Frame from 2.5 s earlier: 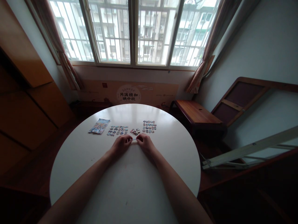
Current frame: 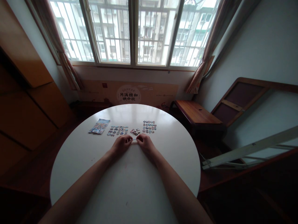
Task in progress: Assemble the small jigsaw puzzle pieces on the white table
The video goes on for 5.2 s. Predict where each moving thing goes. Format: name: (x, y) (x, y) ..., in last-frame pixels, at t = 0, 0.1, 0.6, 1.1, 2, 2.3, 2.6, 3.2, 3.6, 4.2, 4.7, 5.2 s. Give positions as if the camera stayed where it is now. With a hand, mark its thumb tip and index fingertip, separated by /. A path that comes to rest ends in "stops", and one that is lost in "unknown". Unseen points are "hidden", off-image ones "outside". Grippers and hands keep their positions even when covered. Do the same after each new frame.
small jigsaw piece: (136, 139) (136, 139) (136, 139) (136, 139) (136, 139) (136, 139) (136, 138) (158, 132) (157, 132) stops
right hand: (138, 140)/(136, 140) (138, 140)/(136, 140) (138, 140)/(136, 140) (138, 140)/(136, 140) (138, 140)/(136, 140) (138, 139)/(136, 140) (138, 138)/(136, 139) (159, 132)/(159, 133) (159, 134)/(159, 134) (158, 133)/(158, 134) stops

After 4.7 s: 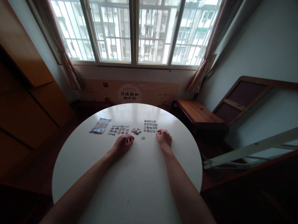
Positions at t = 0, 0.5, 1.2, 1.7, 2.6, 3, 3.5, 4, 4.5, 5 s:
small jigsaw piece: (143, 138) (143, 138) (143, 138) (143, 138) (137, 139) stops
right hand: (158, 132)/(158, 132) (157, 132)/(158, 132) (154, 129)/(154, 130) (143, 139)/(143, 137) (136, 139)/(135, 137) (138, 138)/(136, 136) (137, 138)/(136, 137) stops

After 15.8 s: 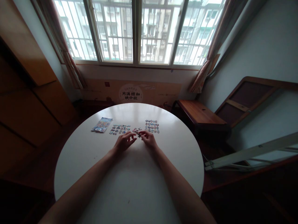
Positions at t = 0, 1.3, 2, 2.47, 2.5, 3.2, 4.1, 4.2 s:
small jigsaw piece: (135, 136) (119, 134) stops
left hand: (136, 139)/(136, 137) (121, 135)/(120, 135) (121, 136)/(119, 135) (121, 135)/(119, 136) (121, 135)/(119, 136) (134, 140)/(136, 136) stops

